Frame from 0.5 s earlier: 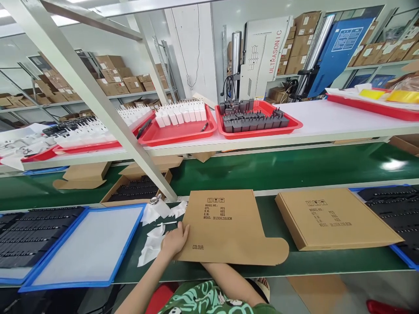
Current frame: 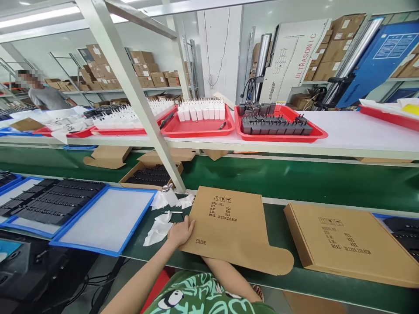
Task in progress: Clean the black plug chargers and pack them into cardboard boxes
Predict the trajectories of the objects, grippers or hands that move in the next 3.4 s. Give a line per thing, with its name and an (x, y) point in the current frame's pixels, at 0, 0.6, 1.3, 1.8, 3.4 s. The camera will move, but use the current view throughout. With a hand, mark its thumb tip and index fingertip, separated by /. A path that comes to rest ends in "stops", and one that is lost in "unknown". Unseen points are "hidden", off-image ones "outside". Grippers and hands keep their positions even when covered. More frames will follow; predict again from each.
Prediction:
left hand: (194, 225)/(188, 223) (194, 226)/(190, 219) (188, 235)/(181, 228) (191, 239)/(189, 235) (192, 231)/(191, 230)

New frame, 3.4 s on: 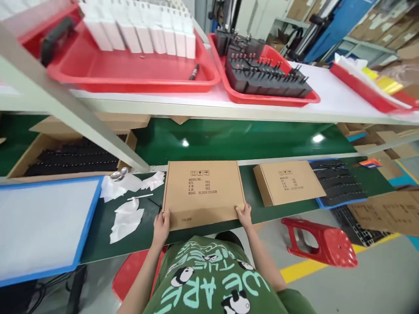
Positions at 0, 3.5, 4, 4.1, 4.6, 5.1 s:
flat printed cardboard box: (204, 194) (309, 181) (307, 177) (296, 178) (292, 175) (293, 175)
left hand: (170, 211)/(168, 209) (274, 185)/(268, 187) (274, 193)/(268, 192) (272, 193)/(265, 192) (270, 191)/(262, 191) (298, 215)/(294, 217)

